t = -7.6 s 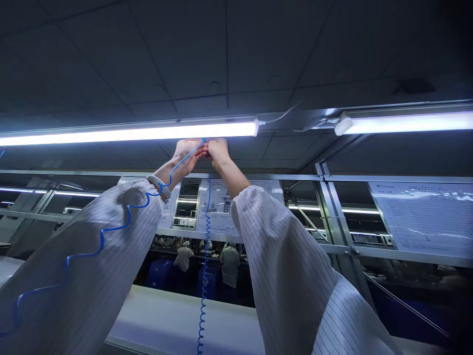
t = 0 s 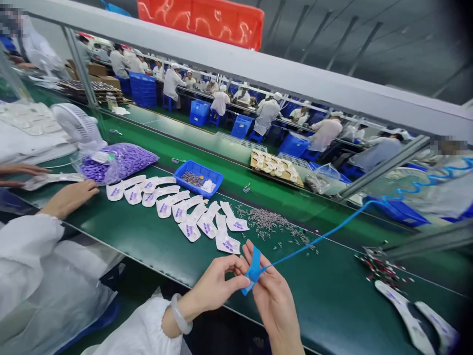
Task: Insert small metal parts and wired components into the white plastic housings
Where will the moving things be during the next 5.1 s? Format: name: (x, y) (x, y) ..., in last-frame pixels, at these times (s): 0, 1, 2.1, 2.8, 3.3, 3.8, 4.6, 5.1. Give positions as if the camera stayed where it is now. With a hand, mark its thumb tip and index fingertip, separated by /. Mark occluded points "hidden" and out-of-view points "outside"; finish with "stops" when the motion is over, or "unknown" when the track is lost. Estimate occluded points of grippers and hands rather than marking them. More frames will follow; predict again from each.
white plastic housing with purple buttons: (234, 220) (232, 214) (254, 257) (274, 280) (259, 290) (249, 259) (251, 262) (252, 263)
white plastic housing with purple buttons: (224, 239) (222, 245) (200, 279) (237, 273) (236, 271) (230, 275) stops
white plastic housing with purple buttons: (208, 222) (210, 212) (205, 226) (206, 251) (206, 241) (212, 255) stops
white plastic housing with purple buttons: (191, 226) (191, 226) (191, 226) (191, 226) (191, 226) (179, 222) hidden hidden
left hand: (249, 280)/(249, 280) (221, 229)/(219, 223) (211, 251)/(222, 241) (237, 283)/(249, 281) (215, 267)/(241, 274) (205, 219)/(214, 211) unknown
right hand: (258, 264)/(252, 245) (228, 208)/(231, 205) (251, 252)/(248, 234) (300, 279)/(304, 288) (265, 283)/(263, 273) (248, 256)/(248, 241) (212, 214)/(207, 211) (314, 260)/(305, 252)

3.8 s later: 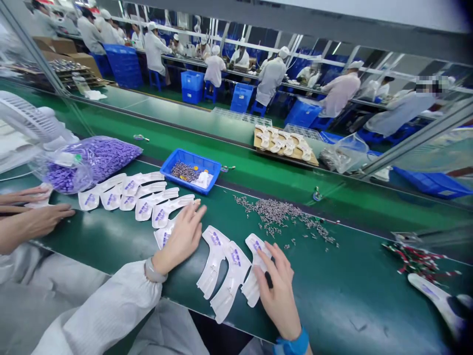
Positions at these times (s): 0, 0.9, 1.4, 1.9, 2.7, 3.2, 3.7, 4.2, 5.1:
white plastic housing with purple buttons: (234, 274) (234, 274) (234, 274) (234, 274) (234, 274) (232, 295) (242, 265) stops
white plastic housing with purple buttons: (214, 253) (214, 253) (214, 253) (214, 253) (228, 269) (220, 252) stops
white plastic housing with purple buttons: (166, 235) hidden hidden (200, 234) (197, 262) stops
white plastic housing with purple buttons: hidden hidden hidden (165, 243) (178, 272) stops
right hand: (255, 266)/(253, 247) (208, 215)/(202, 211) (337, 262)/(325, 251) (255, 285)/(260, 259) (266, 220)/(259, 212) (304, 239)/(295, 235) (285, 243)/(281, 245) (290, 251)/(286, 251) (290, 245)/(280, 244)

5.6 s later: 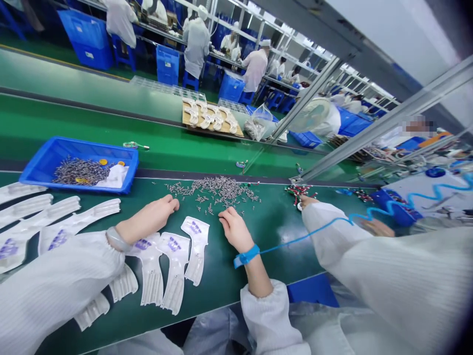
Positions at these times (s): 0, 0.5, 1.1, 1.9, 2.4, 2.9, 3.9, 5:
left hand: (171, 208)/(175, 212) (162, 209)/(168, 212) (159, 212)/(169, 211) (187, 277)/(196, 286) (190, 277)/(197, 282) (162, 280)/(164, 274) (175, 280)/(178, 285) (185, 281)/(192, 279)
right hand: (223, 217)/(217, 218) (222, 233)/(218, 233) (208, 257)/(210, 259) (200, 255)/(202, 258) (207, 250)/(213, 248) (253, 225)/(251, 222) (246, 221)/(245, 224) (194, 257)/(197, 260)

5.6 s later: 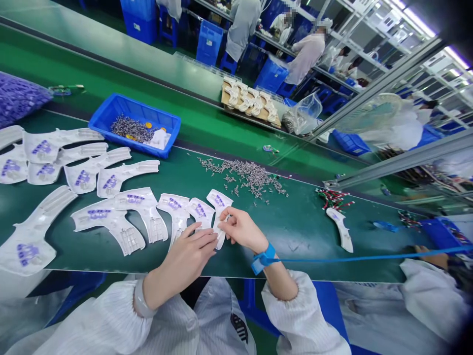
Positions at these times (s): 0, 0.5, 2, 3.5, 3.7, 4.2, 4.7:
white plastic housing with purple buttons: (220, 210) (235, 220) (238, 218) (238, 218) (238, 218) (244, 218) (312, 222)
white plastic housing with purple buttons: (202, 215) (210, 221) (213, 227) (207, 223) (209, 223) (224, 227) (295, 227)
left hand: (216, 247)/(222, 243) (212, 242)/(215, 237) (207, 208)/(203, 210) (192, 261)/(205, 265) (192, 262)/(206, 265) (192, 267)/(202, 266) (181, 264)/(190, 258)
right hand: (219, 225)/(221, 223) (238, 229)/(237, 230) (243, 201)/(241, 203) (207, 238)/(212, 235) (210, 237)/(214, 237) (230, 245)/(227, 233) (303, 233)/(296, 223)

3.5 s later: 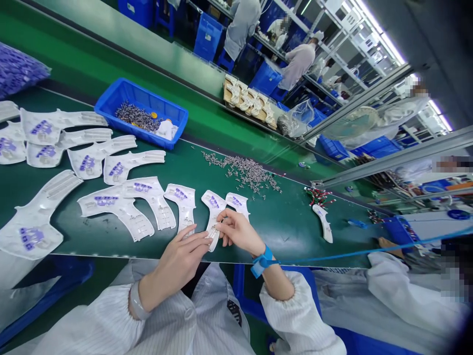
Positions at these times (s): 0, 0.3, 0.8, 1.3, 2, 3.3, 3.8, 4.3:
white plastic housing with purple buttons: (239, 206) (239, 206) (246, 209) (303, 215) (314, 217) stops
white plastic housing with purple buttons: (214, 212) (216, 212) (227, 217) (289, 219) stops
white plastic housing with purple buttons: (183, 202) (183, 202) (183, 202) (183, 202) (183, 202) (205, 204) (202, 205) (198, 206)
left hand: (201, 246)/(213, 249) (201, 247)/(213, 249) (200, 251)/(210, 250) (190, 249)/(199, 243) (201, 230)/(206, 230) (201, 217)/(202, 224) (199, 216)/(201, 222) (196, 224)/(201, 221)
right hand: (214, 225)/(218, 223) (216, 225)/(219, 225) (234, 233)/(230, 222) (295, 224)/(290, 215) (245, 184)/(238, 178) (228, 209)/(224, 210) (210, 220)/(214, 222) (202, 222)/(206, 227)

